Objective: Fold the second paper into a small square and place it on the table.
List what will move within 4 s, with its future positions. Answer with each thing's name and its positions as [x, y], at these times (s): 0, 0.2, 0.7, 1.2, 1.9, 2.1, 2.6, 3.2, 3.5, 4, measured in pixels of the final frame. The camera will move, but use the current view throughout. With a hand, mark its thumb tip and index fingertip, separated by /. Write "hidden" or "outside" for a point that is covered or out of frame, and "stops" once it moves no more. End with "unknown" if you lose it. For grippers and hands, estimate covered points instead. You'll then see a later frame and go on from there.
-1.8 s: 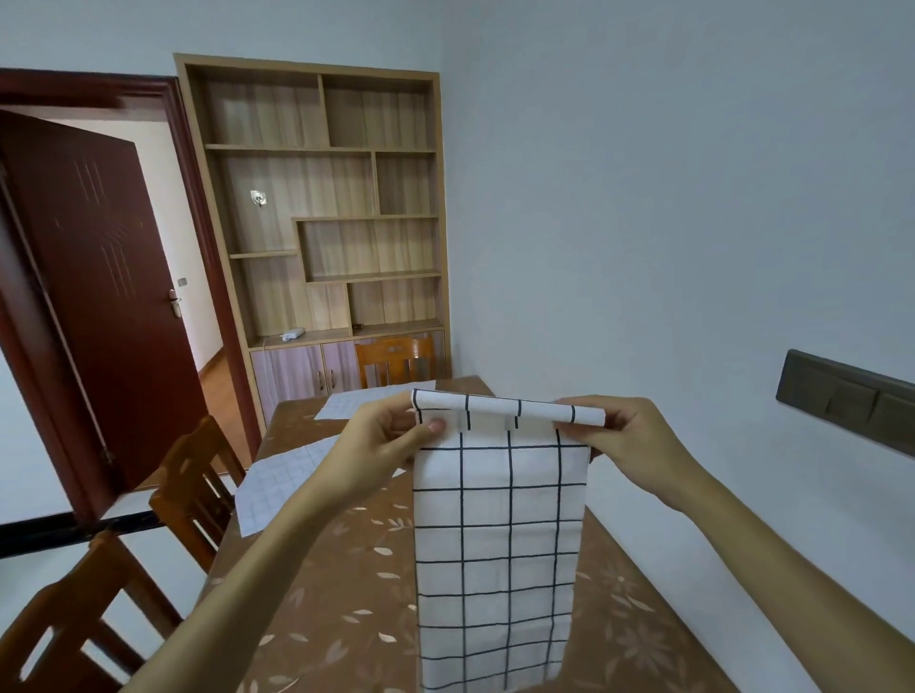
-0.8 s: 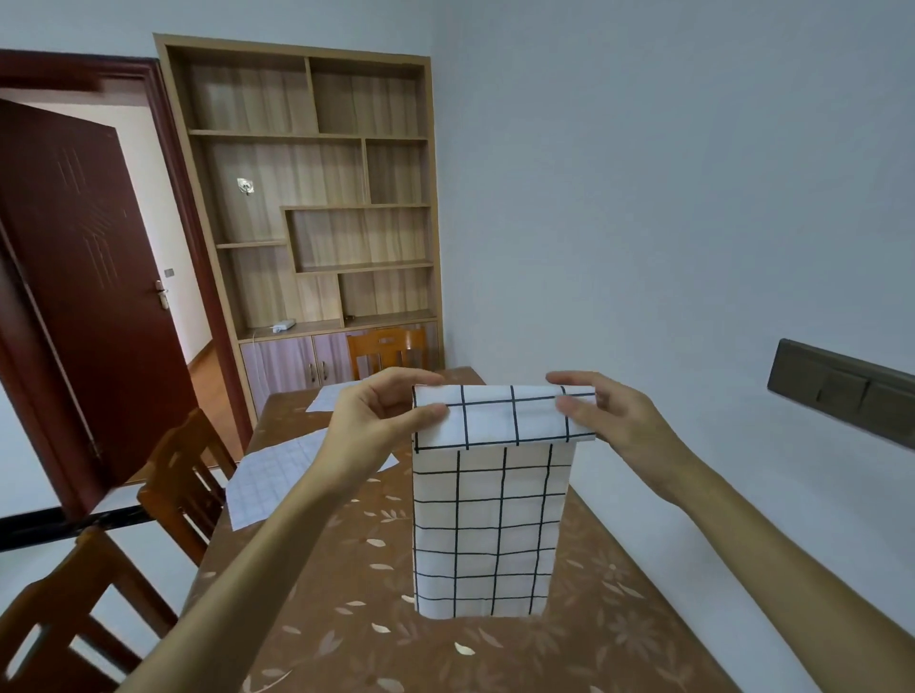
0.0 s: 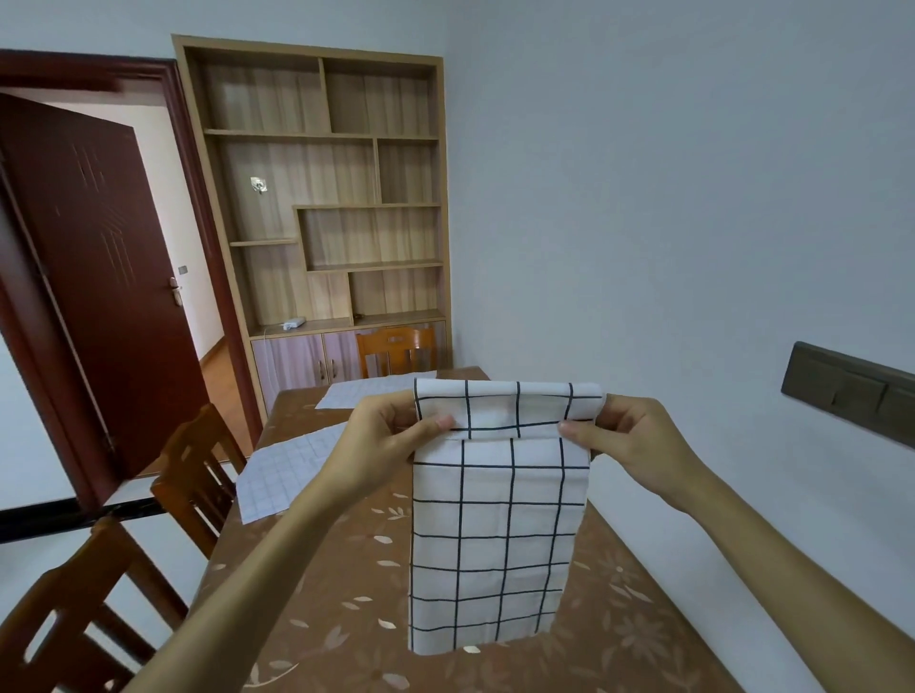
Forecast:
white grid-patterned sheet: [497, 507] [495, 527] [495, 491] [509, 475] [510, 497] [515, 506] [513, 504] [517, 493] [507, 469] [510, 489]
left hand: [450, 418]/[458, 410] [438, 425]/[449, 407] [444, 421]/[441, 403] [444, 411]/[436, 377] [452, 419]/[460, 404] [454, 425]/[460, 404] [426, 426]/[449, 428] [474, 446]/[474, 417] [462, 431]/[459, 398] [453, 439]/[467, 420]
right hand: [565, 429]/[557, 417] [577, 433]/[560, 416] [597, 425]/[569, 423] [614, 379]/[547, 393] [561, 424]/[552, 405] [566, 423]/[555, 407] [601, 437]/[573, 440] [603, 426]/[566, 407] [570, 421]/[547, 425] [562, 444]/[551, 428]

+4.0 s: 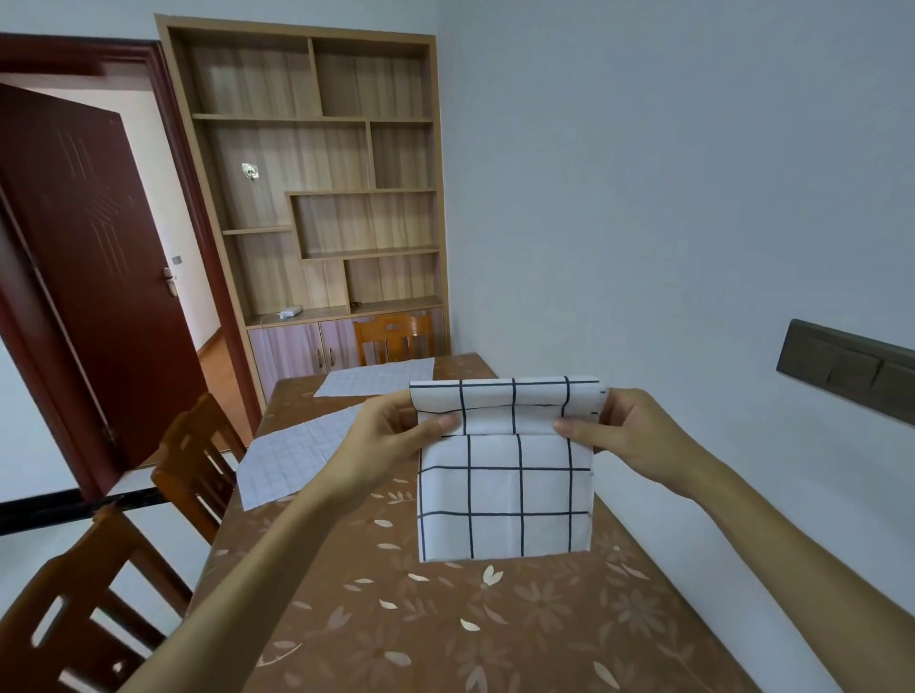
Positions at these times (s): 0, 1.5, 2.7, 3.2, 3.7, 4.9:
white grid-patterned sheet: [505, 469] [522, 453] [502, 422] [515, 450] [514, 489] [544, 488]
left hand: [448, 420]/[461, 401] [520, 447]/[508, 421] [438, 410]/[448, 411] [439, 427]/[459, 450] [526, 464]/[516, 483] [535, 520]/[529, 509]
right hand: [557, 423]/[546, 408] [524, 425]/[524, 421] [567, 437]/[545, 416] [577, 409]/[576, 441] [526, 426]/[523, 369] [533, 364]/[583, 409]

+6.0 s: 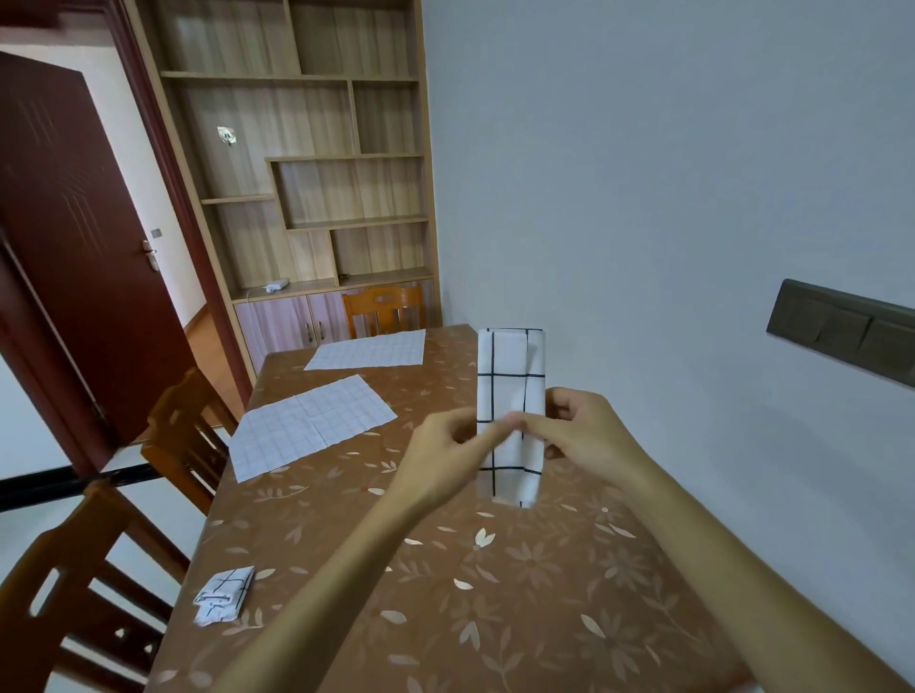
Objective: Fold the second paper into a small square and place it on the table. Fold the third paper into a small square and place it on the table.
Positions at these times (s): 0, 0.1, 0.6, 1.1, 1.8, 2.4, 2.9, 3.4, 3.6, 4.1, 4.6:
white grid-patterned sheet: [510, 416] [509, 422] [501, 463] [505, 497] [504, 648] [495, 645] stops
left hand: [520, 412]/[510, 440] [494, 410]/[496, 416] [467, 434]/[484, 439] [490, 496]/[491, 482] [493, 650]/[497, 645] [502, 673]/[497, 640] [503, 692]/[481, 653] [488, 661]/[477, 636] [446, 662]/[444, 651] outside outside
right hand: [513, 415]/[512, 404] [511, 419]/[510, 404] [531, 441]/[518, 450] [509, 502]/[504, 495] [516, 636]/[516, 631] [509, 669]/[493, 634] [517, 686]/[517, 644] [514, 643]/[494, 604] [486, 626]/[467, 607] outside outside

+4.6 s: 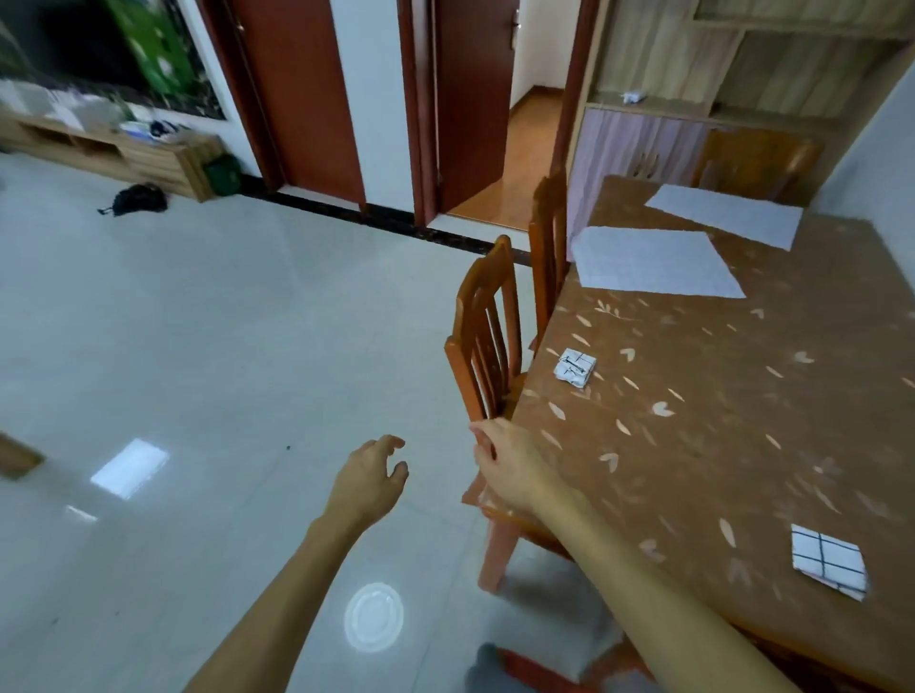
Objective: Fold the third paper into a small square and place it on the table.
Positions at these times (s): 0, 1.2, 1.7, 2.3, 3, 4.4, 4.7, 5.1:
white grid-patterned sheet: [655, 263] [655, 263] [655, 263] [655, 263] [639, 262] [684, 175] [681, 164] [661, 166]
left hand: [402, 461]/[400, 442] [370, 251]/[375, 248] [412, 200]/[418, 199] [527, 157]/[536, 159] [588, 224]/[597, 224] [697, 102]/[702, 107] [702, 66]/[706, 73] [683, 57]/[704, 48]
right hand: [479, 439]/[470, 418] [403, 252]/[407, 245] [442, 215]/[449, 208] [540, 181]/[545, 180] [594, 265]/[607, 277] [627, 114]/[679, 119] [664, 95]/[692, 81] [678, 72]/[681, 61]

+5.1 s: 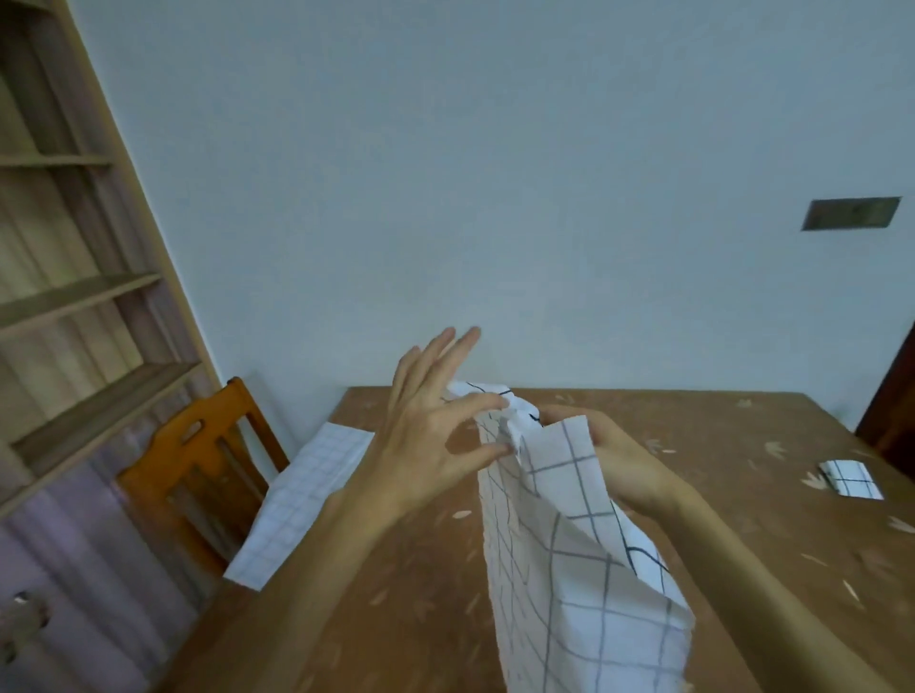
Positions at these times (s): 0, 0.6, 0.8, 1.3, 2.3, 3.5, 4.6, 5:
white grid-patterned sheet: [572, 543] [482, 474] [474, 503] [468, 479] [425, 508] [498, 479] [466, 488] [468, 486]
left hand: [507, 432]/[503, 393] [484, 367]/[477, 403] [503, 385]/[486, 414] [390, 357]/[391, 362] [437, 388]/[447, 389] [423, 402]/[424, 392] [405, 379]/[400, 339] [415, 402]/[421, 404]
right hand: [531, 451]/[514, 438] [483, 416]/[492, 375] [475, 406]/[495, 410] [494, 430]/[522, 444] [462, 476]/[465, 422] [528, 373]/[565, 409] [522, 416]/[510, 400] [530, 412]/[513, 398]

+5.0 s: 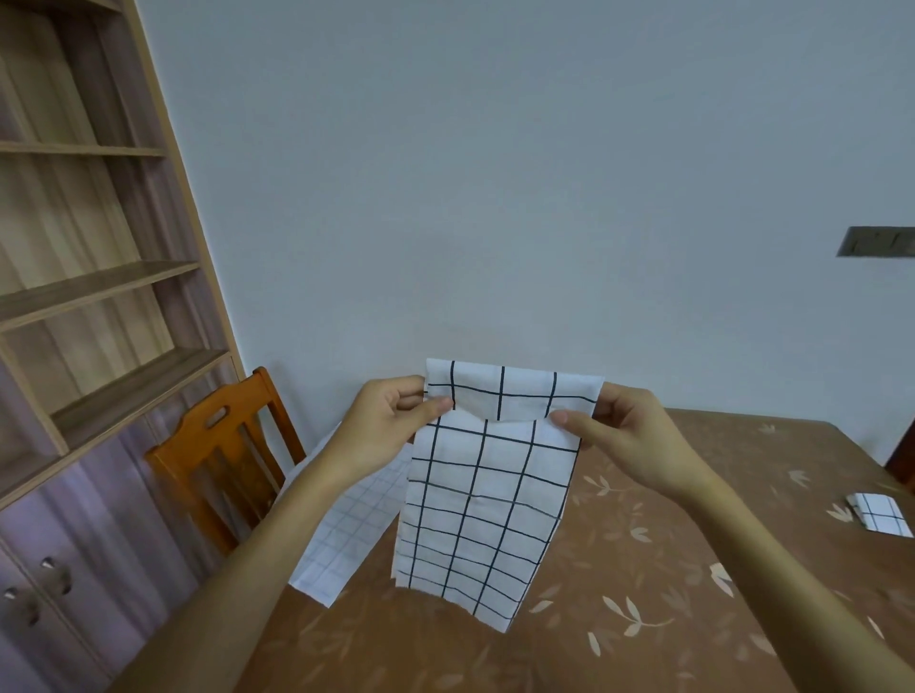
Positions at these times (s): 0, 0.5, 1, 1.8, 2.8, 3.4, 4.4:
white grid-patterned sheet: [490, 486] [482, 518] [500, 483] [500, 476] [496, 485] [494, 484] [492, 501]
left hand: [450, 397]/[454, 400] [412, 389]/[450, 396] [455, 403]/[452, 380] [447, 410]/[455, 386] [430, 393]/[442, 368] [456, 418]/[454, 384] [421, 411]/[442, 414]
right hand: [562, 415]/[546, 400] [598, 408]/[581, 412] [559, 409]/[550, 392] [565, 411]/[555, 401] [589, 416]/[572, 421] [587, 379]/[552, 386] [582, 426]/[562, 423]

